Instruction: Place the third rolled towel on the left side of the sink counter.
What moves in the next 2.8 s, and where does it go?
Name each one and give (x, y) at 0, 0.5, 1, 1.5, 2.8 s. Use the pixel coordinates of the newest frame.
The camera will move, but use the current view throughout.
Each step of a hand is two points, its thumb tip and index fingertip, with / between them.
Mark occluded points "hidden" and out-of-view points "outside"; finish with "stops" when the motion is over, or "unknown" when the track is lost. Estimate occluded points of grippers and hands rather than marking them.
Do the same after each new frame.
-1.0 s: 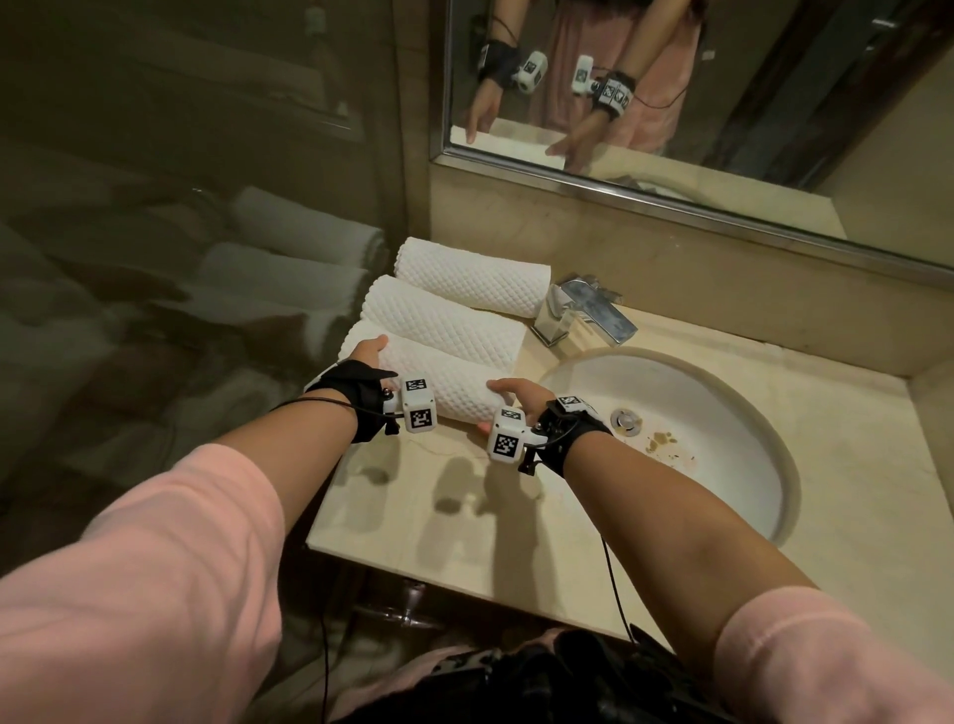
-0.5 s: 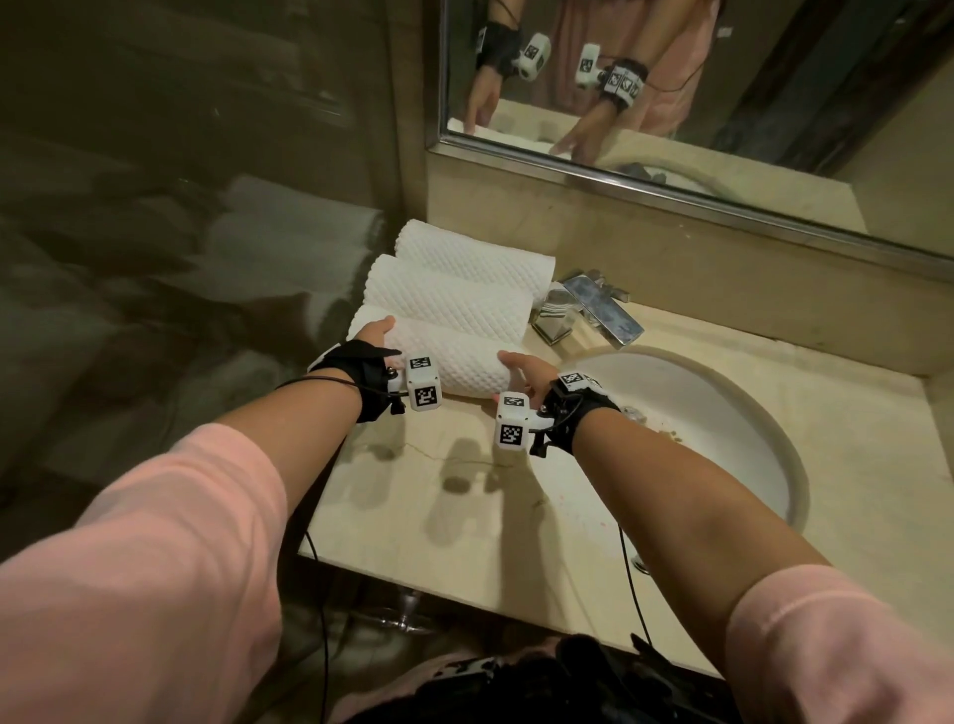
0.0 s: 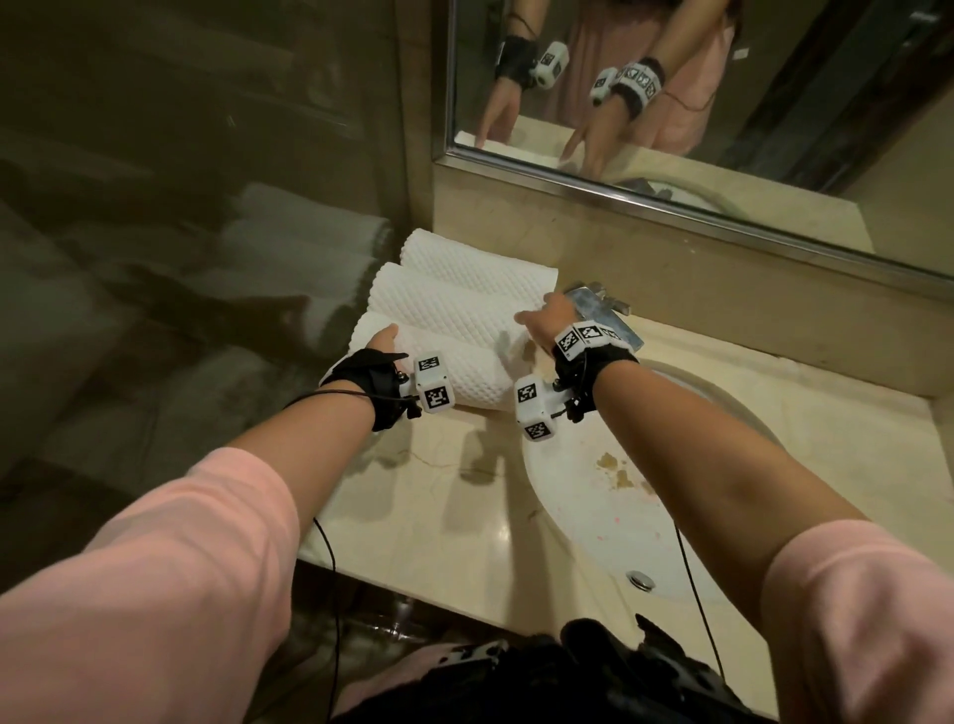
left hand: (401, 324)/(406, 344) (398, 334)/(406, 352) (402, 335)/(404, 363) (418, 325)/(411, 346) (402, 343)/(396, 350)
right hand: (515, 315)/(545, 309) (501, 267)/(511, 277) (503, 274)/(513, 276) (508, 288)/(517, 288) (508, 382)/(531, 389)

